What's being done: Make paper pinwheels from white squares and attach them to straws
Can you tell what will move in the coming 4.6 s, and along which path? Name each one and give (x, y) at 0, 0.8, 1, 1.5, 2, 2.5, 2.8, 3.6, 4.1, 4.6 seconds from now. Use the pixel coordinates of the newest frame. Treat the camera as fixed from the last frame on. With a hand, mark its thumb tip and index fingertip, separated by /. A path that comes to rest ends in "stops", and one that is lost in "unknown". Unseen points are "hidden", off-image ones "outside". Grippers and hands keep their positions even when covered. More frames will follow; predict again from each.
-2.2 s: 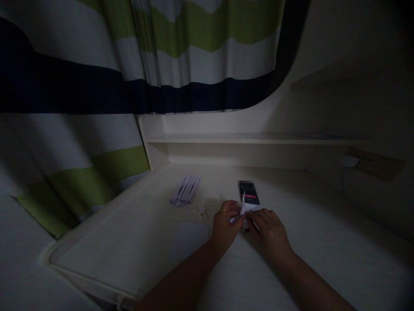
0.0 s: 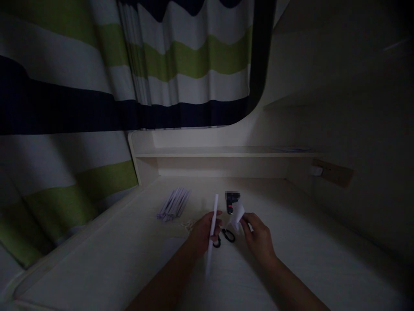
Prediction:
white paper pinwheel: (237, 216) (230, 218) (230, 217) (232, 217) (231, 218) (232, 218) (233, 224) (231, 223) (227, 222) (220, 214)
paper-wrapped straw: (212, 234) (209, 250) (208, 250) (208, 250) (208, 247) (212, 240) (214, 239) (215, 239) (206, 251) (203, 260)
left hand: (215, 214)/(221, 213) (225, 221)/(231, 219) (226, 222)/(230, 219) (226, 223)/(228, 218) (227, 224)/(228, 219) (227, 224)/(228, 225) (228, 225)/(228, 228) (229, 228)/(228, 231) (227, 224)/(229, 227) (220, 217)/(225, 220)
right hand: (242, 220)/(238, 218) (238, 223)/(236, 224) (239, 224)/(236, 224) (240, 224)/(238, 225) (239, 225)/(236, 224) (240, 226)/(237, 229) (243, 229)/(239, 229) (238, 229)/(237, 230) (238, 225)/(235, 225) (243, 223)/(239, 221)

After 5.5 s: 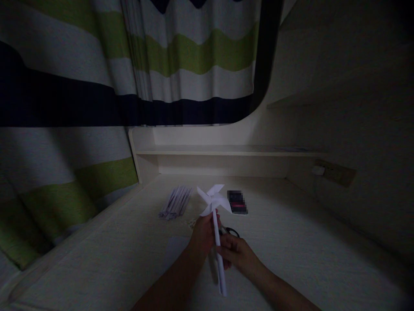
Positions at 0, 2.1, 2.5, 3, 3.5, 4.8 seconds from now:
white paper pinwheel: (213, 200) hidden (306, 193) (309, 197) stops
paper-wrapped straw: (219, 251) hidden (327, 230) (329, 217) stops
white paper square: (175, 253) (175, 253) (175, 253) (175, 253) (175, 253) (203, 253)
left hand: (215, 211)/(217, 214) (239, 237)/(239, 238) (236, 235)/(238, 236) (205, 216)/(206, 212) (197, 229)/(193, 226) (208, 227)/(206, 222)

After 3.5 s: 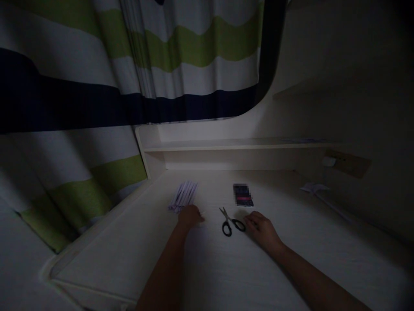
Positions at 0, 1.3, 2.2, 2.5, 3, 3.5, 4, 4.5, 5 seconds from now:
black-handled scissors: (229, 221) (229, 221) (229, 221) (229, 221) (229, 221) (229, 221) (229, 222) (238, 226) (240, 226)
white paper square: (191, 243) (211, 242) (232, 226) (235, 222) (235, 220) (239, 223) (213, 195) (215, 196) (217, 198)
left hand: (204, 221)/(200, 218) (214, 218)/(212, 214) (227, 220)/(223, 221) (228, 215)/(225, 217) (228, 212)/(227, 213) (233, 219)/(230, 222) (212, 199)/(212, 201) (220, 206)/(217, 202) (222, 206)/(220, 206)
right hand: (246, 219)/(243, 223) (237, 227)/(237, 238) (242, 226)/(248, 234) (246, 221)/(253, 227) (253, 220)/(252, 224) (254, 216)/(254, 222) (241, 230)/(237, 231) (241, 232)/(249, 228) (251, 230)/(249, 227)

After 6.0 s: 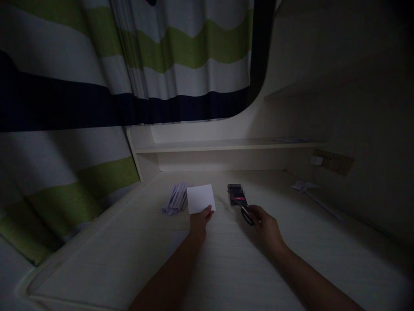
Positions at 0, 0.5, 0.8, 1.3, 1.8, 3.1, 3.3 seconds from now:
black-handled scissors: (244, 211) (239, 208) (242, 205) (242, 214) (235, 224) stops
left hand: (211, 207)/(205, 205) (215, 207)/(214, 207) (216, 206)/(217, 209) (218, 209)/(218, 208) (219, 210)/(218, 211) (221, 212)/(220, 216) (222, 212)/(219, 215)
right hand: (250, 213)/(248, 208) (246, 214)/(245, 208) (249, 216)/(248, 206) (245, 222)/(239, 210) (235, 229)/(231, 224) stops

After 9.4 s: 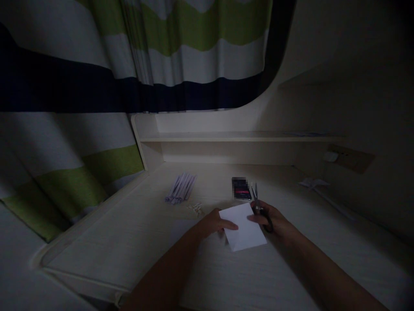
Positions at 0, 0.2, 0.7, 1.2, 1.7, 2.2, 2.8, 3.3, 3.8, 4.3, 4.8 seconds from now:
black-handled scissors: (259, 209) (259, 208) (270, 204) (256, 207) (244, 218) stops
white paper square: (243, 226) (242, 221) (247, 201) (226, 190) (218, 185) (219, 188) (220, 188) (220, 188) (220, 188) (220, 188) (224, 189)
left hand: (236, 228)/(237, 223) (235, 214)/(235, 217) (240, 216)/(242, 216) (228, 202)/(227, 204) (225, 198)/(224, 202) (226, 199)/(228, 204) (227, 200)/(229, 204) (227, 200)/(230, 206) (227, 200)/(230, 204) (227, 200)/(230, 204) (230, 202)/(232, 205)
right hand: (251, 217)/(251, 207) (250, 216)/(251, 206) (259, 203)/(263, 198) (248, 210)/(250, 203) (239, 225)/(237, 220) (237, 227)/(235, 223) (236, 227)/(235, 222) (236, 227)/(236, 223) (236, 226)/(237, 223) (236, 226)/(239, 224) (235, 225)/(238, 221)

